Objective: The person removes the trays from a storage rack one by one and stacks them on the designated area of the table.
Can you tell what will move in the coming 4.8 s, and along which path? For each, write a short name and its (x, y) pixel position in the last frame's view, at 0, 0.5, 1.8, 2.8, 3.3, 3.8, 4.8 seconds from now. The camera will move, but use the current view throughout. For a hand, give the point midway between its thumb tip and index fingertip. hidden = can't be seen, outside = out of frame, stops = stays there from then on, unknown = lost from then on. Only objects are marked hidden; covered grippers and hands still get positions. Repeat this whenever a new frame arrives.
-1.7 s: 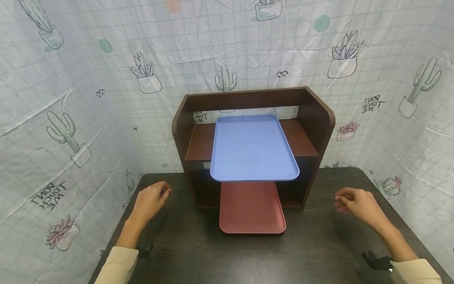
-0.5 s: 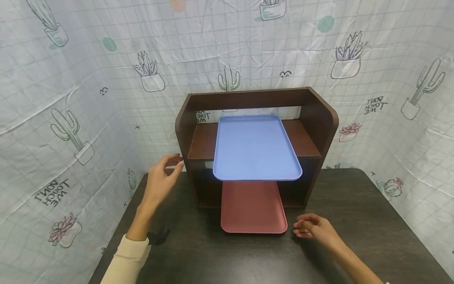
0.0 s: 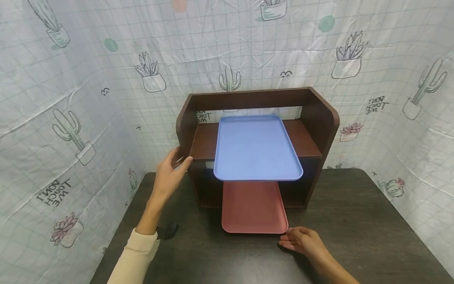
right hand: (294, 230) (283, 234) (271, 224) (273, 217) (276, 215) (279, 213) (288, 213)

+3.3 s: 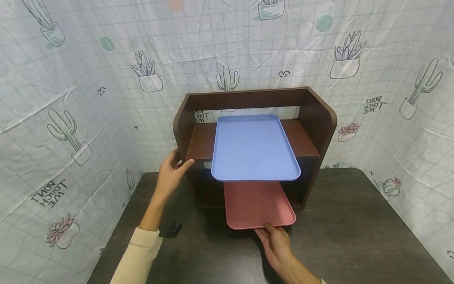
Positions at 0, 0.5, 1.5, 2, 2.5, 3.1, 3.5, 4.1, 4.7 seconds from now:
pink tray: (255, 197) (254, 197) (256, 199) (254, 200) (250, 202) (256, 205) (257, 209) (256, 213) (256, 221)
right hand: (274, 215) (277, 213) (286, 213) (293, 208) (299, 204) (307, 202) (308, 202) (308, 204) (310, 210)

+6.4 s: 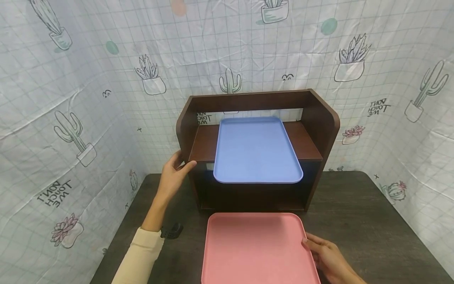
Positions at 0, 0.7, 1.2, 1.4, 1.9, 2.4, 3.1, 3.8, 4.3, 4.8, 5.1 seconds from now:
right hand: (308, 235) (307, 237) (308, 237) (307, 237) (307, 237) (308, 235) (302, 226) (289, 206) (284, 194) (273, 179) (271, 175)

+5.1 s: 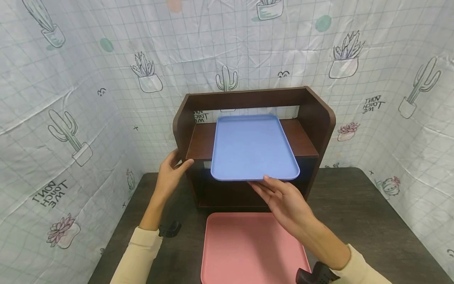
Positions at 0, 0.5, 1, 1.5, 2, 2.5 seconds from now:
right hand: (268, 172) (272, 170) (283, 167) (290, 166) (292, 167) (298, 167)

